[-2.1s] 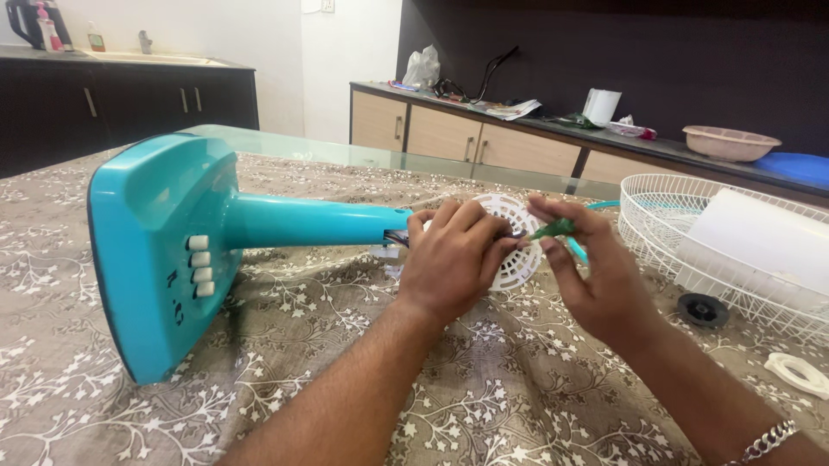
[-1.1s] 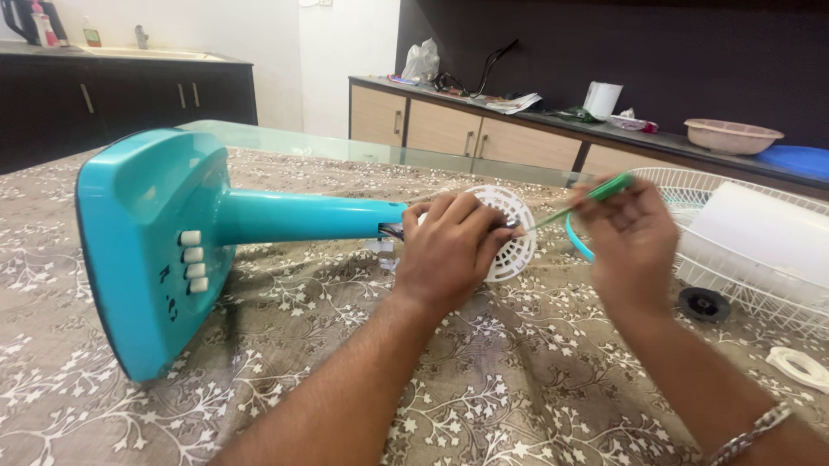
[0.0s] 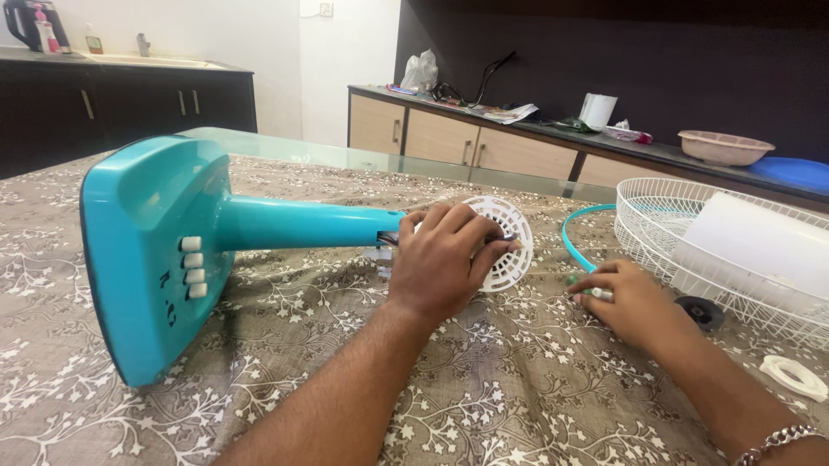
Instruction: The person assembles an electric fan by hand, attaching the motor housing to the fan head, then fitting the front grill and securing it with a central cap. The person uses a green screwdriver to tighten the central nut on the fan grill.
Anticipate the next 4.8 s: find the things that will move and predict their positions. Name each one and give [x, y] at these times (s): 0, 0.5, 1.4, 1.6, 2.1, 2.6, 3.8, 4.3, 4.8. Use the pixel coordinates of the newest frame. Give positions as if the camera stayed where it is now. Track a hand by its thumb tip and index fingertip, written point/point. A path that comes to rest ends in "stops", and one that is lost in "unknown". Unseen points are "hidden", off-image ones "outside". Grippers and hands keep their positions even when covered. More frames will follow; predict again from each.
left hand: [511, 244]/[493, 239] [510, 246]/[491, 240] [508, 253]/[486, 224] [494, 300]/[460, 185] [492, 304]/[460, 189] [497, 312]/[460, 190] [497, 314]/[465, 193] stops
right hand: [577, 302]/[571, 297] [578, 273]/[578, 276] [513, 279]/[506, 295] [515, 280]/[509, 299] [519, 276]/[513, 292] [565, 271]/[556, 263] [513, 282]/[507, 265] [507, 284]/[505, 271] [502, 285]/[499, 274]

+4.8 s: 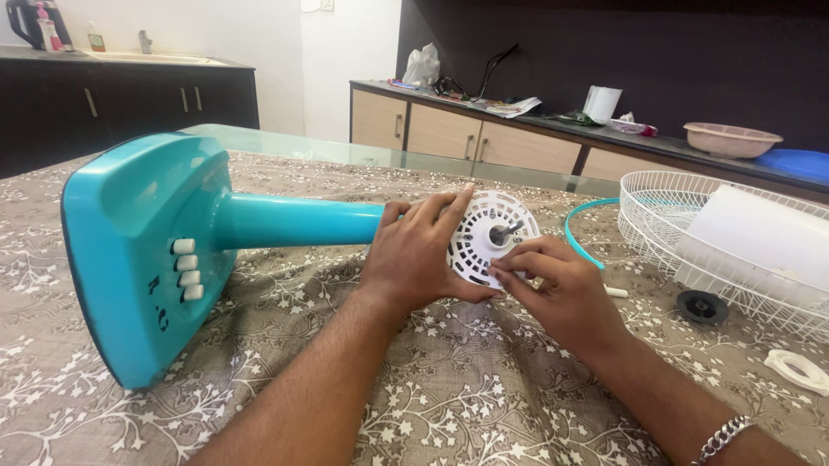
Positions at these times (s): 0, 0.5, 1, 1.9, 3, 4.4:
green screwdriver: hidden hidden hidden [571, 277] [550, 242] [549, 245]
right hand: [499, 279]/[496, 268] [500, 288]/[495, 263] [529, 259]/[535, 241] [585, 294]/[576, 284] [537, 253]/[542, 237] [537, 255]/[543, 238]

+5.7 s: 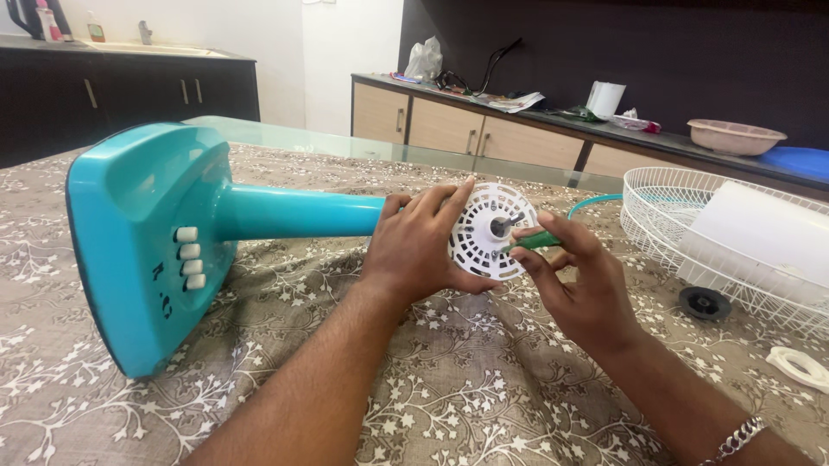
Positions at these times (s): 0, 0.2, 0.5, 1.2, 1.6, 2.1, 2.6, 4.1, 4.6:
right hand: [516, 256]/[538, 213] [542, 253]/[544, 219] [523, 250]/[530, 217] [536, 245]/[536, 204] [532, 247]/[539, 207] [529, 247]/[534, 212] [537, 247]/[537, 207] [519, 253]/[521, 218] [517, 255]/[524, 225]

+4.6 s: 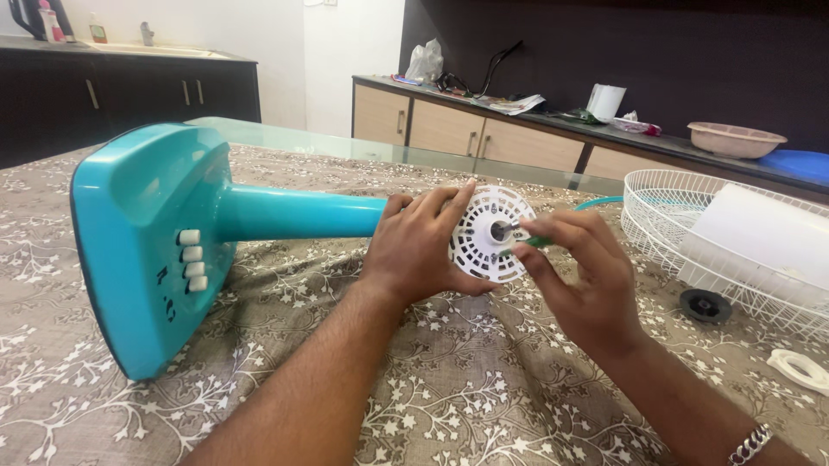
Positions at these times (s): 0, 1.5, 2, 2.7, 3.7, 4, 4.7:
turquoise table fan body with white motor cover: [245, 212] [244, 212] [245, 213] [245, 212] [255, 200] [254, 207] [265, 184]
green screwdriver: [530, 243] [516, 249] [526, 242] [528, 242] [588, 275] [604, 306] [604, 306]
left hand: [495, 302]/[466, 183] [493, 297]/[465, 180] [496, 297]/[465, 180] [495, 299]/[464, 181] [488, 291]/[481, 215] [418, 187]/[415, 205] [384, 196]/[370, 222]
right hand: [518, 258]/[526, 228] [514, 264]/[508, 234] [514, 254]/[518, 231] [508, 256]/[526, 231] [577, 289]/[584, 273] [559, 254]/[554, 246] [507, 305]/[498, 278]

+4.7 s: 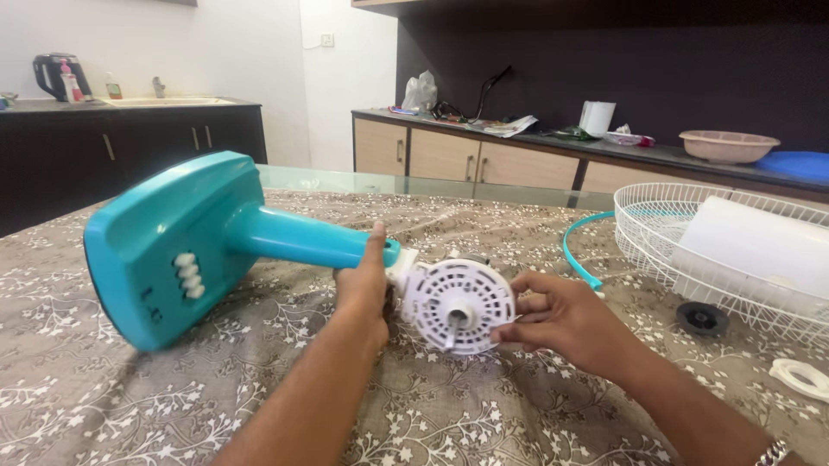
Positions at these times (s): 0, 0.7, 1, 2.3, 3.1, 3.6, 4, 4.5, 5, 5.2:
turquoise table fan body with white motor cover: [264, 232] [282, 221] [279, 216] [285, 222] [286, 216] [266, 201] [282, 216] [285, 219] [275, 212] [274, 214]
small white plastic knob pin: hidden [585, 289] [583, 287] [522, 275] [524, 273] [528, 267] [520, 295] [503, 316] [501, 302] [505, 308]
left hand: [378, 232]/[368, 257] [380, 228]/[380, 250] [372, 228]/[370, 236] [430, 231]/[411, 214] [497, 281]/[472, 287] [506, 283]/[470, 241] [491, 279]/[484, 287] [477, 299]/[483, 306] [491, 279]/[469, 284] [492, 278]/[470, 282]
right hand: [503, 331]/[493, 304] [574, 277]/[580, 266] [584, 293]/[590, 286] [522, 283]/[516, 292] [526, 282]/[523, 264] [531, 276]/[519, 279] [519, 300]/[519, 295] [508, 328]/[500, 312] [504, 312]/[499, 307] [500, 315]/[502, 299]

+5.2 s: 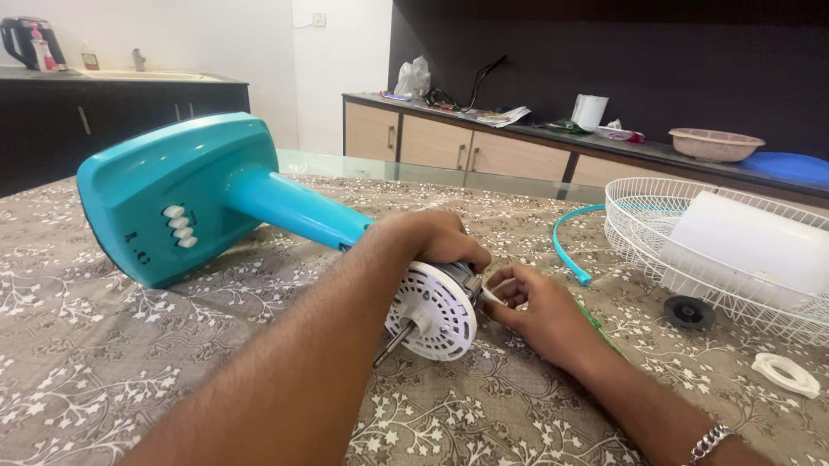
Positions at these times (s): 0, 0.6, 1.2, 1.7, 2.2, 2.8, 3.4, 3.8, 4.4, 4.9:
right hand: [487, 303]/[490, 288] [490, 293]/[486, 305] [490, 303]/[490, 289] [496, 292]/[493, 299] [495, 284]/[486, 283] [490, 301]/[491, 296] [492, 292]/[487, 288] [495, 290]/[491, 297] [494, 294]/[488, 297] [491, 298]/[492, 295]

